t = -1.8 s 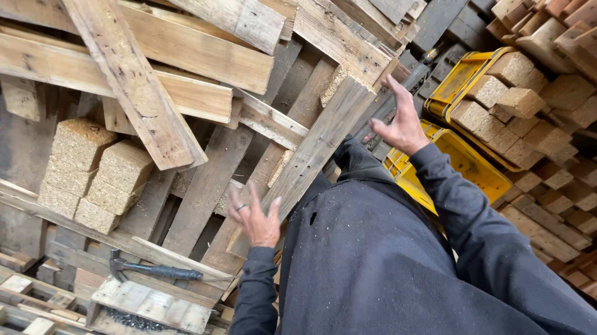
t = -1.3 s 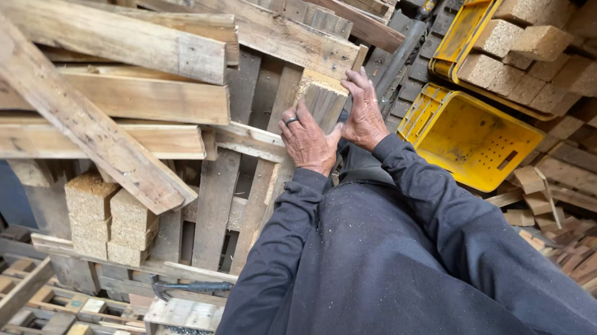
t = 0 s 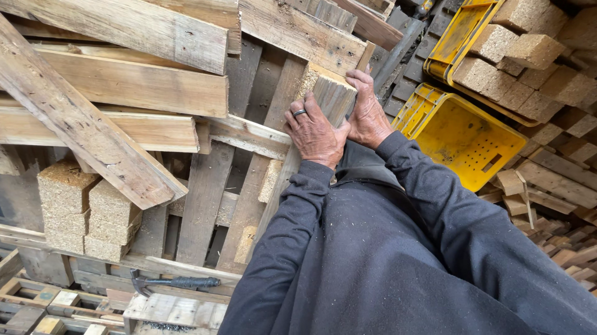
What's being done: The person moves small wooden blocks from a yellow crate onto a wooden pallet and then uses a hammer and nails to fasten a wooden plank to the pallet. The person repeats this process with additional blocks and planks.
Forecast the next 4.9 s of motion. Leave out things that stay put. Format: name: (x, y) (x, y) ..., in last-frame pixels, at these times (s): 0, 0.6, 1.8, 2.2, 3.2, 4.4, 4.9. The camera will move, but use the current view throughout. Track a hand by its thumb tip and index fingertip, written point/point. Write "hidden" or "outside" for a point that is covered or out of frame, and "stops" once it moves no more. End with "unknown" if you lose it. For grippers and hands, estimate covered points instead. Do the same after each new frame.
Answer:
handful of nails: hidden hidden hidden hidden (202, 303) (184, 319) (186, 327)
left hand: (346, 121)/(308, 92) (350, 118)/(311, 89) outside (199, 333)/(197, 333) (201, 325)/(200, 325) (181, 328)/(179, 321) (185, 332)/outside
right hand: (328, 125)/(348, 77) (330, 120)/(350, 75) (187, 333)/outside (197, 323)/(195, 328) (204, 302)/(197, 302) (167, 314)/(161, 317) (184, 307)/(181, 309)

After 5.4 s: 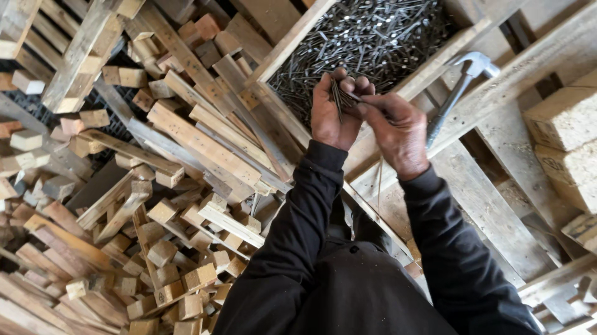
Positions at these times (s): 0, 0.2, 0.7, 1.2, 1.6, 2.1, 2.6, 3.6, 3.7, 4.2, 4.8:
claw hammer: (452, 98) (452, 98) (452, 98) (426, 115) (480, 181) outside outside outside outside outside outside
handful of nails: (340, 95) (357, 107) (405, 151) (388, 166) (383, 183) (464, 295) outside outside outside outside outside
left hand: (326, 74)/(340, 73) (348, 79)/(358, 78) (407, 152)/(405, 160) (392, 155)/(392, 157) (393, 178)/(392, 177) (469, 305)/(465, 303) outside outside outside outside outside
right hand: (365, 109)/(365, 103) (370, 116)/(372, 109) (424, 163)/(423, 153) (390, 159)/(412, 156) (442, 219)/(451, 213) outside outside outside outside outside outside

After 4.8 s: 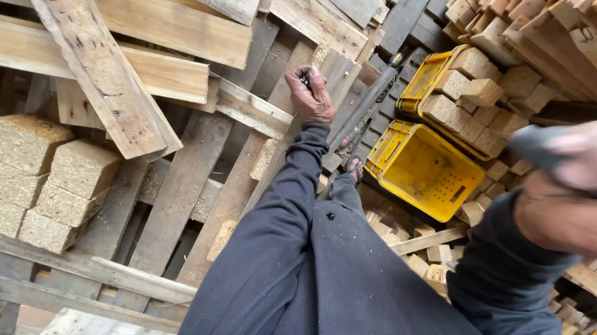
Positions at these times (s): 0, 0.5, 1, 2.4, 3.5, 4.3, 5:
claw hammer: (546, 149) (391, 120) (366, 116) (373, 111) (539, 104) (377, 81) (381, 113)
handful of nails: (306, 80) (301, 70) (310, 90) (300, 77) (276, 70) (279, 62) (250, 85)
left hand: (314, 70)/(311, 71) (304, 61)/(307, 61) (300, 78)/(310, 65) (315, 64)/(308, 60) (277, 56)/(273, 56) (274, 51)/(256, 43) (235, 65)/(239, 63)
right hand: (565, 201)/(525, 187) (381, 157)/(382, 160) (367, 155)/(367, 160) (379, 147)/(383, 153) (522, 146)/(454, 118) (390, 119)/(397, 122) (389, 154)/(396, 157)

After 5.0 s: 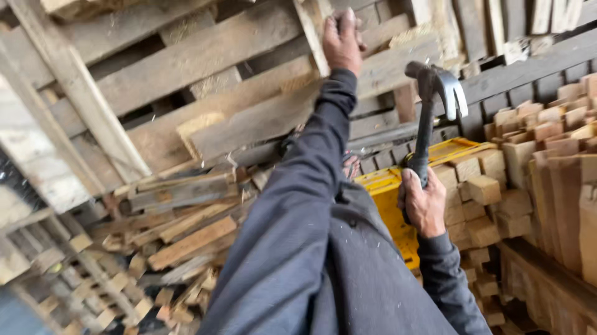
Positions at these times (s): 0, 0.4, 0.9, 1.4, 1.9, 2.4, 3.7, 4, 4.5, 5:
claw hammer: (424, 130) (370, 126) (352, 147) (292, 177) (298, 167) (338, 178) (336, 151) (339, 149) (331, 155) (326, 153)
weathered grey wooden plank: (303, 104) (303, 104) (330, 105) stops
handful of nails: (343, 24) hidden hidden hidden hidden (291, 104) (297, 126) (301, 121) (283, 127) (282, 118)
left hand: outside (298, 121)/(275, 88) (308, 134)/(290, 98) (305, 134)/(289, 105) (303, 134)/(286, 107) (300, 101)/(301, 98) (299, 106)/(297, 109) (299, 104)/(298, 110) (287, 104)/(282, 113) (286, 101)/(295, 99)
right hand: (406, 168)/(407, 177) (364, 164)/(367, 172) (335, 181)/(337, 186) (310, 208)/(319, 195) (314, 196)/(322, 190) (320, 211)/(327, 207) (324, 183)/(325, 196) (327, 180)/(326, 193) (319, 184)/(319, 195) (316, 183)/(315, 194)

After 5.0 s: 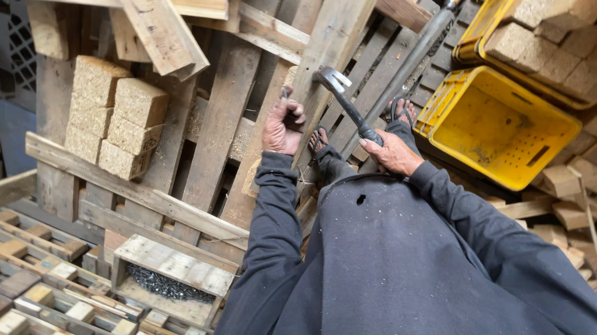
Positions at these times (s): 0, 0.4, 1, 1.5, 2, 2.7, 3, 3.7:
claw hammer: (351, 110) (359, 102) (363, 96) (370, 52) (387, 26) outside (393, 2) (363, 75)
handful of nails: (291, 115) (300, 102) (305, 77) (306, 77) (272, 82) (273, 79) (272, 74) (263, 85)
left hand: (282, 99)/(288, 92) (297, 93)/(293, 91) (315, 66)/(307, 60) (309, 67)/(307, 64) (269, 67)/(277, 70) (269, 66)/(274, 71) (270, 65)/(275, 68) (266, 68)/(270, 75)
right hand: (363, 142)/(371, 150) (368, 135)/(376, 142) (373, 134)/(378, 137) (375, 105)/(376, 107) (383, 77)/(388, 98) (479, 34)/(451, 63) (401, 78)/(402, 90) (372, 117)/(376, 117)

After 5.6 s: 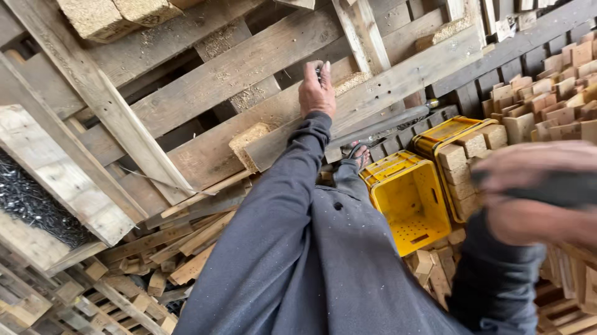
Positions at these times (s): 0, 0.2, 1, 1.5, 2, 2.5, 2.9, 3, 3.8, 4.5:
claw hammer: (555, 186) (412, 155) (365, 154) (330, 69) (335, 88) (335, 88) (335, 88) (335, 88) (335, 88) (343, 67)
handful of nails: (318, 72) (314, 69) (302, 71) (224, 154) (239, 153) hidden hidden hidden (240, 168) (235, 151)
chipboard block: (248, 143) (248, 143) (248, 143) (248, 143) (248, 143) (245, 134) (253, 127) stops
left hand: (328, 63)/(322, 65) (321, 65)/(318, 58) (310, 49)/(311, 67) (227, 136)/(225, 134) (246, 144)/(238, 136) (246, 154)/(241, 145) (254, 153)/(245, 145) (256, 154)/(246, 146) (231, 157)/(235, 156) (232, 143)/(234, 141)
right hand: (547, 217)/(467, 189) (392, 173)/(389, 176) (364, 183)/(367, 189) (349, 97)/(356, 76) (300, 170)/(292, 151) (267, 151)/(255, 122) (278, 148)/(267, 120) (277, 149)/(266, 119) (311, 179)/(300, 151) (362, 101)/(383, 89)

